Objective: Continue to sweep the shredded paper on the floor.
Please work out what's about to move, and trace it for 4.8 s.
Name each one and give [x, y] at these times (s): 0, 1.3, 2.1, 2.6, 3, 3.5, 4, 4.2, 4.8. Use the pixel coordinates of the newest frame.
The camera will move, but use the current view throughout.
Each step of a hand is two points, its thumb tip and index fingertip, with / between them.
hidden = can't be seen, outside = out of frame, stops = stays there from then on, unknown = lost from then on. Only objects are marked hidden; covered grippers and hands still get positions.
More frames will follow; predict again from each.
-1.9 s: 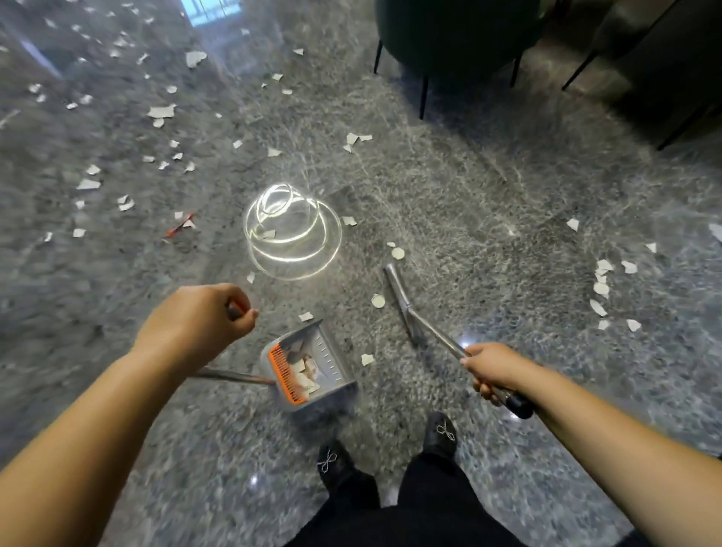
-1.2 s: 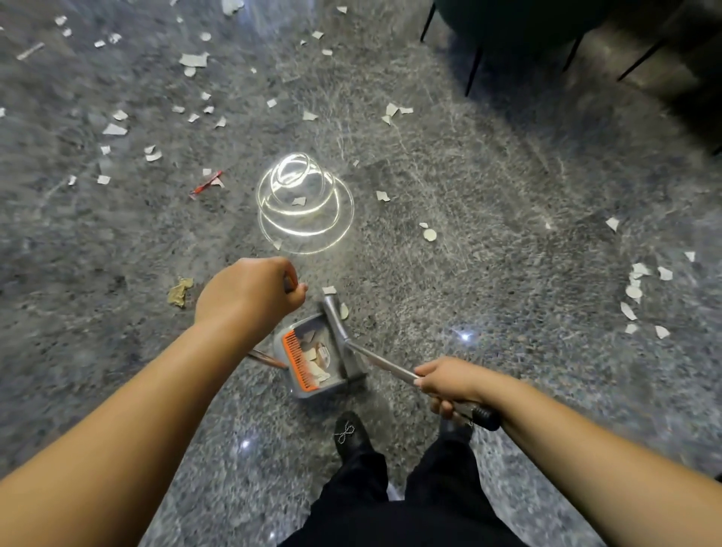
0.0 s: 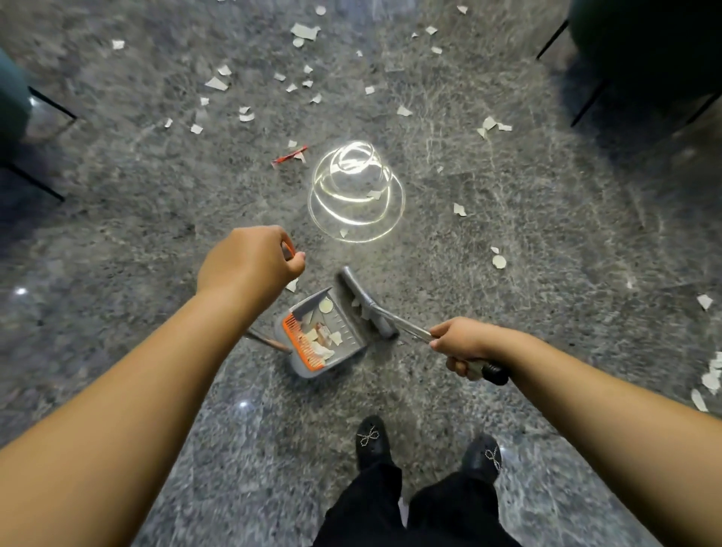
grey broom with metal handle: [397, 321] [272, 213] [207, 229] [146, 231] [102, 277] [140, 221] [293, 143] [342, 121] [336, 129]
grey dustpan with orange comb: [320, 334] [168, 277] [121, 262] outside outside [14, 212] [180, 122] [220, 99] [247, 82]
crumpled yellow wrapper: [240, 253] [240, 253] [143, 251] [21, 242] outside outside [148, 96] [192, 64] [224, 43]
white paper slip: hidden [193, 221] [115, 249] outside outside outside [165, 87] [209, 61] [238, 44]
left hand: [300, 251]/[289, 257] [85, 228]/[70, 238] [8, 251]/outside outside outside outside [147, 63]/[138, 66] [208, 45]/[199, 51] [249, 24]/[237, 33]
right hand: [431, 343]/[429, 350] [301, 215]/[302, 222] [247, 216]/[244, 226] [172, 236]/[178, 240] [135, 272]/[139, 270] [178, 234]/[174, 232] [317, 164]/[314, 162] [363, 140]/[360, 145] [354, 147]/[350, 154]

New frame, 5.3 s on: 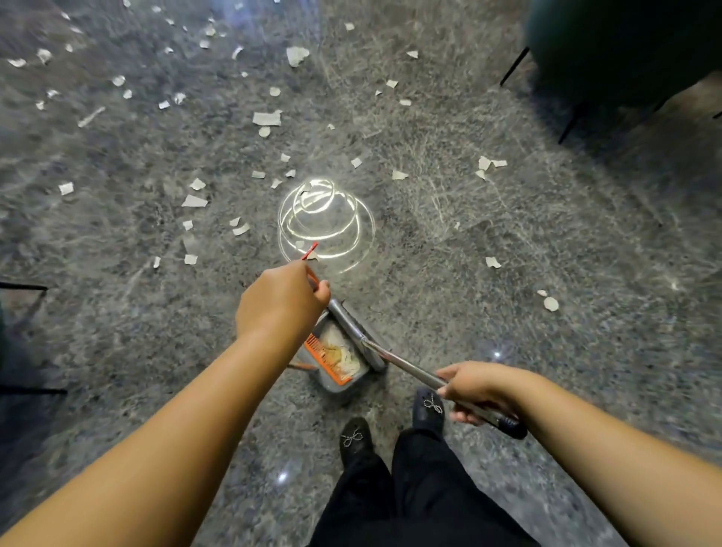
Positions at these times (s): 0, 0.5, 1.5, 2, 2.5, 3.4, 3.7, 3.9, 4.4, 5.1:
grey broom with metal handle: [397, 361] [422, 360] [656, 272] [647, 269] [551, 212] [506, 158] [507, 144] [530, 128] [584, 84] [556, 62]
grey dustpan with orange comb: [336, 354] [349, 346] [561, 192] [584, 169] [544, 139] [487, 84] [486, 72] [499, 53] [541, 8] outside
crumpled yellow wrapper: [332, 355] [341, 352] [595, 166] [626, 137] [580, 97] [507, 34] [505, 21] [516, 3] outside hidden
round white paper piece: [551, 303] [551, 303] hidden hidden hidden [494, 81] [494, 69] [504, 50] [544, 5] hidden
left hand: [323, 276]/[309, 287] [327, 273]/[314, 279] [575, 125]/[561, 126] [607, 102]/[596, 100] [580, 81]/[568, 83] [506, 31]/[496, 33] [496, 16]/[486, 18] outside outside outside
right hand: [441, 390]/[429, 378] [454, 404]/[459, 415] [672, 315]/[659, 311] [662, 296]/[651, 303] [573, 238]/[569, 239] [525, 176]/[523, 180] [528, 163]/[526, 168] [549, 147]/[547, 152] [599, 97]/[596, 103] [582, 67]/[571, 76]

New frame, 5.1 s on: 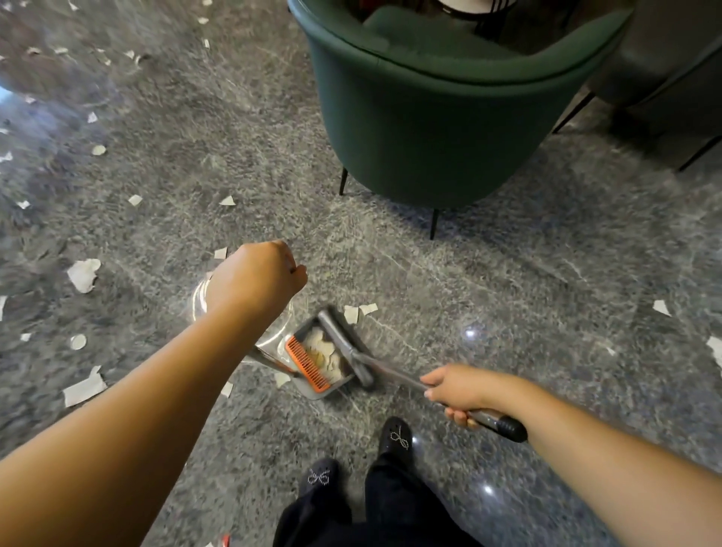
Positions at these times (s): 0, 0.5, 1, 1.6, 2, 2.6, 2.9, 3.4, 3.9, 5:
grey broom with metal handle: [388, 370] [378, 376] [381, 333] [319, 365] [360, 375] [562, 466] outside outside outside outside
grey dustpan with orange comb: [323, 358] [286, 372] [256, 359] [242, 362] [250, 380] [523, 408] outside outside outside outside
left hand: [296, 262]/[284, 269] [250, 292]/[235, 298] [228, 284]/[218, 285] [227, 282]/[219, 283] [230, 300]/[219, 297] [519, 326]/[514, 318] outside outside outside outside
right hand: [427, 391]/[417, 374] [408, 413]/[408, 390] [395, 360]/[399, 355] [350, 402]/[354, 383] [381, 428]/[391, 403] [578, 538]/[574, 510] outside outside outside outside

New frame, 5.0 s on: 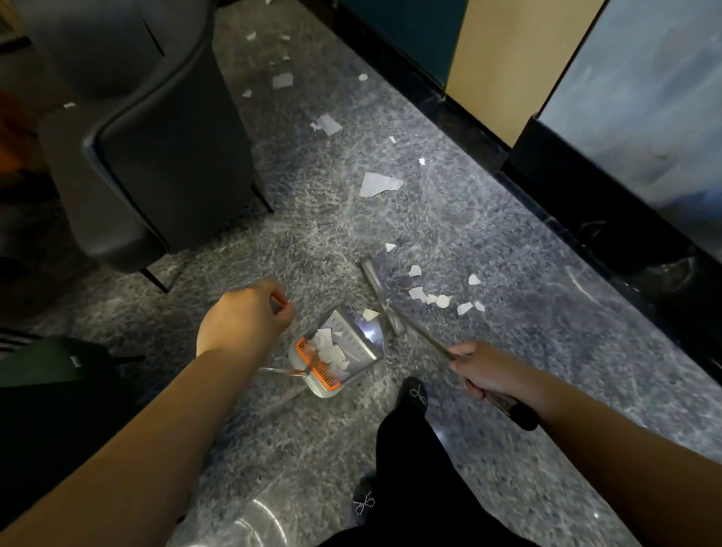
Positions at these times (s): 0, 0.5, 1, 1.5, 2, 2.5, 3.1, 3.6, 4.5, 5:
grey broom with metal handle: [417, 329] [402, 288] [434, 249] [479, 241] [525, 258] [458, 266] [445, 259] [450, 248] [434, 204] [433, 164]
grey dustpan with orange comb: [334, 353] [351, 272] [371, 243] [398, 209] [420, 204] [414, 202] [398, 200] [383, 200] [371, 176] [365, 130]
left hand: [290, 301]/[283, 304] [320, 215]/[313, 219] [336, 199]/[331, 198] [383, 165]/[377, 160] [419, 144]/[411, 143] [419, 147]/[411, 145] [401, 151]/[393, 148] [382, 152]/[373, 149] [349, 117]/[340, 120] [361, 88]/[354, 88]
right hand: [451, 363]/[446, 349] [437, 303]/[429, 301] [470, 269]/[460, 274] [502, 271]/[490, 264] [534, 285]/[525, 286] [475, 292]/[468, 296] [467, 286]/[463, 284] [454, 273]/[456, 278] [450, 230]/[447, 224] [452, 184]/[447, 188]

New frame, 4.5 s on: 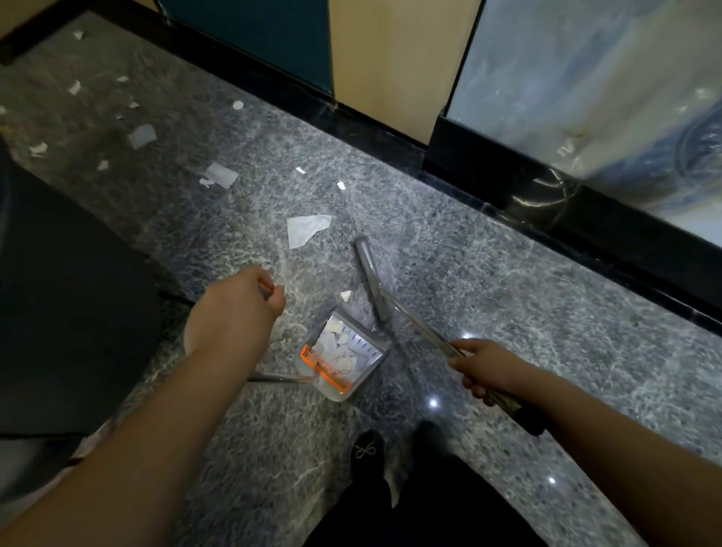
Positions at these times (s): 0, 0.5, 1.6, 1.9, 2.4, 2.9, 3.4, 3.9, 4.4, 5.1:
grey broom with metal handle: [417, 325] [387, 253] [339, 184] [339, 147] [342, 109] [305, 113] [252, 142] [254, 102] [266, 47] [209, 34]
grey dustpan with orange comb: [342, 355] [304, 279] [282, 177] [234, 151] [217, 132] [209, 112] [192, 117] [174, 98] [156, 45] [108, 21]
large torn white paper: [307, 229] [307, 229] [307, 229] [307, 229] [307, 229] [303, 224] [279, 217] [254, 209] [279, 160] [249, 166]
left hand: [280, 284]/[270, 293] [275, 220]/[265, 226] [209, 135]/[202, 142] [175, 105]/[167, 107] [163, 80]/[153, 82] [165, 73]/[156, 74] [148, 83]/[139, 84] [100, 63]/[97, 74] [89, 10]/[85, 19] outside
right hand: [451, 359]/[443, 346] [420, 277]/[413, 277] [375, 197]/[370, 192] [369, 162]/[365, 161] [363, 122]/[360, 124] [325, 122]/[332, 122] [285, 144]/[283, 146] [281, 99]/[281, 106] [290, 54]/[286, 53] [232, 41]/[230, 38]

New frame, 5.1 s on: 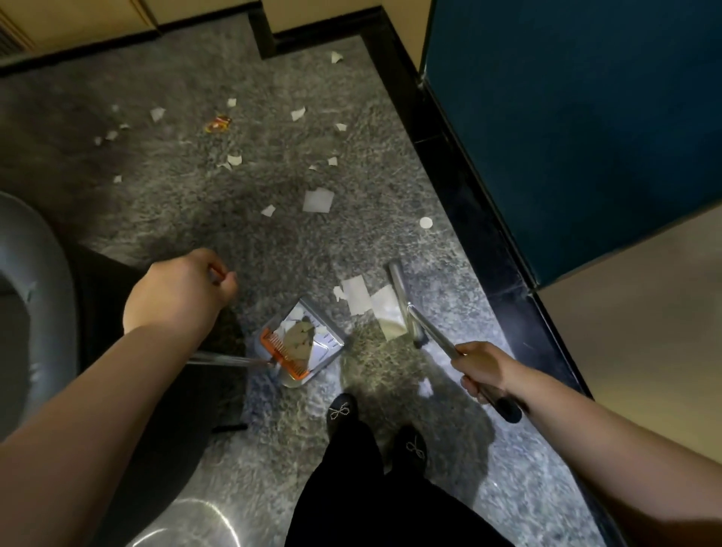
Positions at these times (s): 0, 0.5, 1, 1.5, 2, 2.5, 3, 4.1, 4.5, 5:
grey broom with metal handle: [431, 330] [359, 301] [304, 339] [323, 345] [362, 297] [410, 230] [467, 164] [420, 108] [360, 80] [323, 85]
grey dustpan with orange comb: [301, 343] [271, 307] [270, 316] [269, 333] [269, 316] [295, 235] [375, 135] [359, 83] [272, 63] [191, 78]
large torn white paper: [389, 311] [342, 313] hidden hidden hidden hidden hidden hidden hidden hidden
rectangular white paper piece: [357, 294] [328, 291] hidden hidden hidden hidden hidden hidden hidden hidden
left hand: [235, 270]/[224, 274] [234, 234]/[224, 236] [232, 240]/[221, 242] [229, 255]/[220, 258] [198, 250]/[190, 254] [232, 179]/[223, 185] [348, 86]/[337, 87] [311, 39]/[305, 41] [211, 20]/[202, 21] [139, 27]/[127, 27]
right hand: [454, 362]/[454, 371] [383, 327]/[380, 330] [341, 363]/[337, 351] [368, 371]/[357, 353] [399, 328]/[392, 318] [435, 259]/[435, 248] [488, 178]/[494, 175] [450, 121]/[446, 132] [385, 95]/[381, 98] [343, 96]/[345, 95]

